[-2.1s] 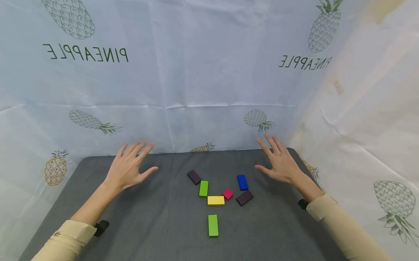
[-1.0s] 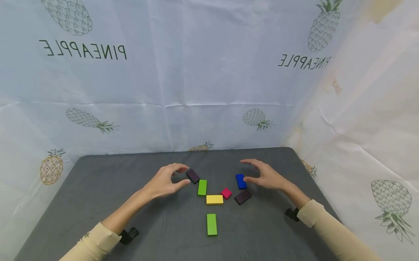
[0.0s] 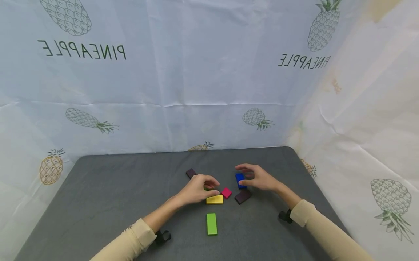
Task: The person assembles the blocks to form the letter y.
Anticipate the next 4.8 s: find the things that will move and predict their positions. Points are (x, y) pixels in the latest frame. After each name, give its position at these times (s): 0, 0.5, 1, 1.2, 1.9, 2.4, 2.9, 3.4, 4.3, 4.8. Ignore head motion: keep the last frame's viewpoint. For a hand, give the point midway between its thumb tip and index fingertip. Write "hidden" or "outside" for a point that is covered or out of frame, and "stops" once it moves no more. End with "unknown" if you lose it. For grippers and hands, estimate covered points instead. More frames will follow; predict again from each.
blue rectangular block: (240, 181) (240, 181) (241, 181) (241, 181) (241, 180) (241, 181) (240, 180) (237, 177) (233, 176) (232, 176)
left hand: (219, 192) (228, 196) (229, 195) (230, 194) (230, 190) stops

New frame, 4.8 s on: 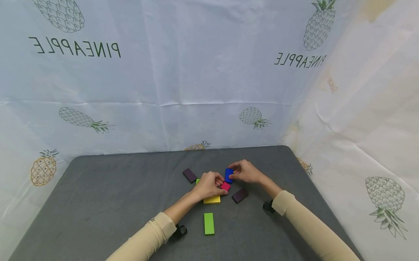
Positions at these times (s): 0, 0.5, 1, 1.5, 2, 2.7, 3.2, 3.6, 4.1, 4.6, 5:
dark purple rectangular block: (240, 196) (240, 196) (240, 196) (240, 196) (240, 196) (240, 196) (239, 195) (240, 195) (242, 173) (237, 163) (234, 163)
right hand: (229, 174) (229, 175) (229, 175) (229, 175) (230, 175) (240, 190) (242, 196) (243, 196) (246, 174) (240, 164) (237, 162)

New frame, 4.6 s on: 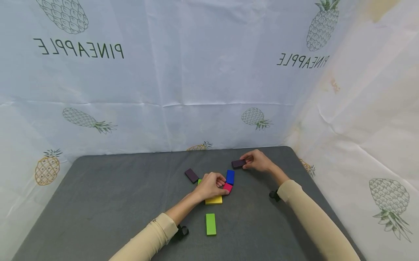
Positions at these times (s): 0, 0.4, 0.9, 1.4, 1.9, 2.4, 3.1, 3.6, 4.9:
right hand: (242, 165) (239, 162) (235, 163) (233, 163) stops

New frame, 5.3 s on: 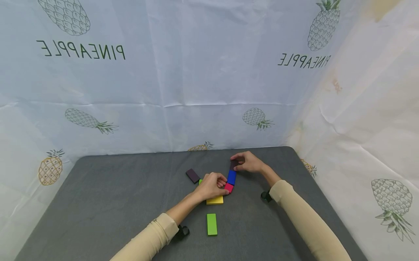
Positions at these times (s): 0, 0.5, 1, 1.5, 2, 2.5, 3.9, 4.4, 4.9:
green rectangular block: (200, 182) (200, 182) (200, 182) (200, 182) (204, 188) (207, 184) (220, 177) stops
left hand: (228, 189) (226, 186) (214, 181) (203, 187) (203, 190) (206, 186) (220, 179) stops
right hand: (232, 165) (231, 166) (227, 180) (226, 184) stops

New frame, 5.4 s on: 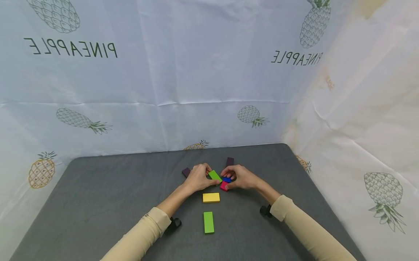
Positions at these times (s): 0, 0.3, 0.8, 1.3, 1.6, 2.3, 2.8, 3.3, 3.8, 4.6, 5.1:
dark purple rectangular block: (186, 173) (186, 173) (186, 173) (186, 173) (186, 173) (186, 173) (186, 173) (186, 173) (187, 173) (188, 174) (195, 169)
left hand: (215, 179) (215, 179) (214, 179) (214, 178) (213, 179) (213, 180) (214, 180) (213, 180) (207, 174) (188, 177) (194, 171)

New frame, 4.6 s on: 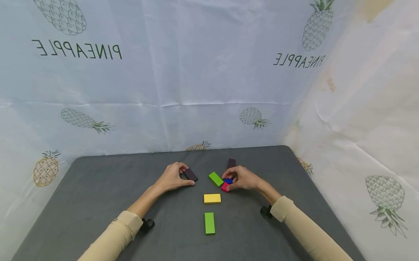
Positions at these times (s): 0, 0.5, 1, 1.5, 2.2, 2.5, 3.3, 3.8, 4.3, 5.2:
dark purple rectangular block: (191, 175) (197, 170) (204, 168) stops
left hand: (190, 178) (196, 171) (204, 169) (204, 168) (203, 167) (204, 168) (205, 169) (201, 170) (202, 189) (210, 202)

